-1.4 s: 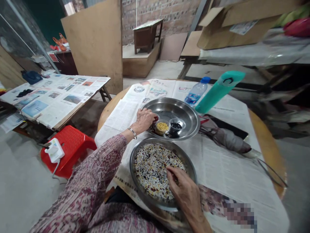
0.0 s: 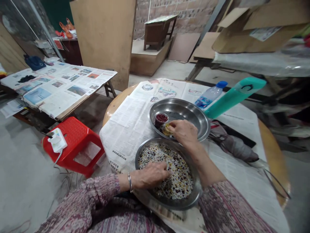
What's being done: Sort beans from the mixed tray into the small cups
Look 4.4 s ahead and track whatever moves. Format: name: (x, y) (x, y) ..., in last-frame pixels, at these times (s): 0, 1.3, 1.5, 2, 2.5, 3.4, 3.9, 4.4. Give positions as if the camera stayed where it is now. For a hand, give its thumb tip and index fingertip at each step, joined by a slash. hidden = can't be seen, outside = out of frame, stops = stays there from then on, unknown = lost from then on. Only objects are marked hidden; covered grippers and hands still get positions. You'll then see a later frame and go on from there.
left hand: (164, 176)/(167, 176) (165, 162)/(168, 157) (159, 173)/(160, 173) (164, 174)/(168, 171) (161, 171)/(163, 172) (152, 177)/(154, 177) (169, 173)/(171, 160) (168, 189)/(170, 192)
right hand: (170, 126)/(168, 126) (173, 165)/(172, 161) (168, 179)/(163, 175) (179, 173)/(176, 167) (168, 177)/(164, 174) (164, 172)/(159, 173) (171, 191)/(164, 189) (184, 185)/(179, 181)

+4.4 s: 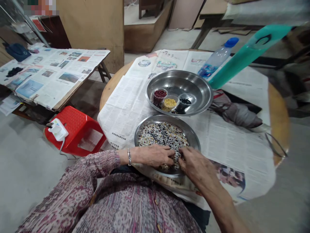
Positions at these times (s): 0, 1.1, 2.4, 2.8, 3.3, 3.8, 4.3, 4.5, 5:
left hand: (165, 160)/(168, 163) (172, 148)/(175, 148) (167, 141)/(171, 140) (157, 159)/(159, 161) (159, 139)/(164, 139) unknown
right hand: (181, 156)/(176, 153) (184, 151)/(176, 141) (186, 150)/(180, 142) (185, 150)/(179, 143) (184, 149)/(179, 143) (177, 150)/(171, 143) (192, 151)/(187, 141) (190, 150)/(186, 142) (185, 149)/(182, 143)

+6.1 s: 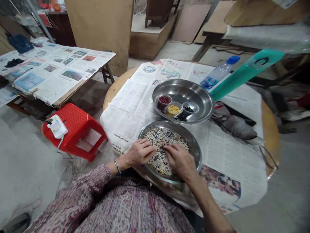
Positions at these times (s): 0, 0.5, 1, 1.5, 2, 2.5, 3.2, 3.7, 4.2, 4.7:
black bean: hidden hidden hidden hidden (172, 140) (184, 109) hidden hidden hidden hidden
left hand: (155, 152)/(156, 151) (152, 152)/(155, 150) (149, 150)/(155, 147) (150, 152)/(156, 149) (151, 153)/(155, 153) (150, 154)/(153, 153) (150, 153)/(153, 153) (151, 149)/(155, 146) (173, 170)/(172, 164) (161, 149)/(158, 143)
right hand: (166, 151)/(162, 149) (157, 145)/(153, 144) (155, 148)/(150, 145) (163, 156)/(156, 150) (175, 141)/(172, 140) (186, 108)/(188, 108) (177, 131)/(177, 132) (173, 141)/(172, 140) (186, 156)/(178, 149) (192, 156)/(186, 150)

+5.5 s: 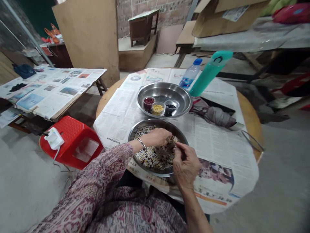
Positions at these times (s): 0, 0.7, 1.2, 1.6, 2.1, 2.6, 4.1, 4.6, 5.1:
left hand: (165, 142)/(169, 139) (154, 153)/(159, 151) (152, 145)/(154, 147) (155, 161)/(160, 164) (151, 149)/(151, 140) (171, 159)/(172, 155) (148, 101)/(149, 103) (149, 99)/(150, 102) (150, 102)/(151, 105)

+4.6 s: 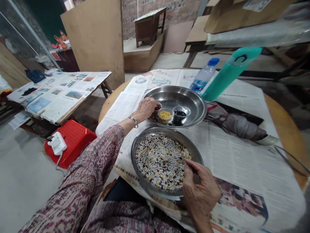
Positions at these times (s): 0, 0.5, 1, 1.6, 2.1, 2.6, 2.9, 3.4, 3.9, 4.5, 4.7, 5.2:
yellow bean: hidden hidden hidden hidden hidden hidden hidden (170, 151) (162, 116) hidden hidden hidden
left hand: (155, 104)/(155, 108) (156, 109)/(157, 112) (158, 171)/(157, 173) (157, 164)/(162, 163) (158, 153)/(157, 149) (163, 153)/(167, 153) (160, 160)/(160, 154) (152, 162)/(154, 161) (149, 163)/(151, 162) stops
right hand: (187, 166)/(185, 160) (187, 166)/(184, 160) (186, 166)/(182, 160) (173, 164)/(170, 157) (183, 165)/(179, 157) (185, 165)/(182, 158) (170, 162)/(171, 154) (171, 154)/(169, 150) (163, 115)/(162, 115) (163, 131)/(164, 132) (156, 177)/(155, 181) (156, 150)/(157, 144)

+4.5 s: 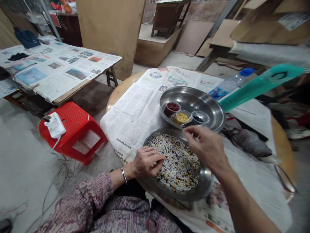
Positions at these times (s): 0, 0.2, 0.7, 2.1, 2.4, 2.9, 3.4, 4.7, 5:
black bean: hidden hidden hidden (170, 162) (190, 133) (196, 118) hidden hidden hidden
right hand: (182, 133)/(181, 133) (165, 176)/(163, 179) (167, 149)/(167, 143) (174, 165)/(169, 162) (191, 134)/(190, 134) (192, 116)/(198, 118) (171, 168)/(170, 171) (160, 164)/(154, 161) (174, 161)/(169, 156)

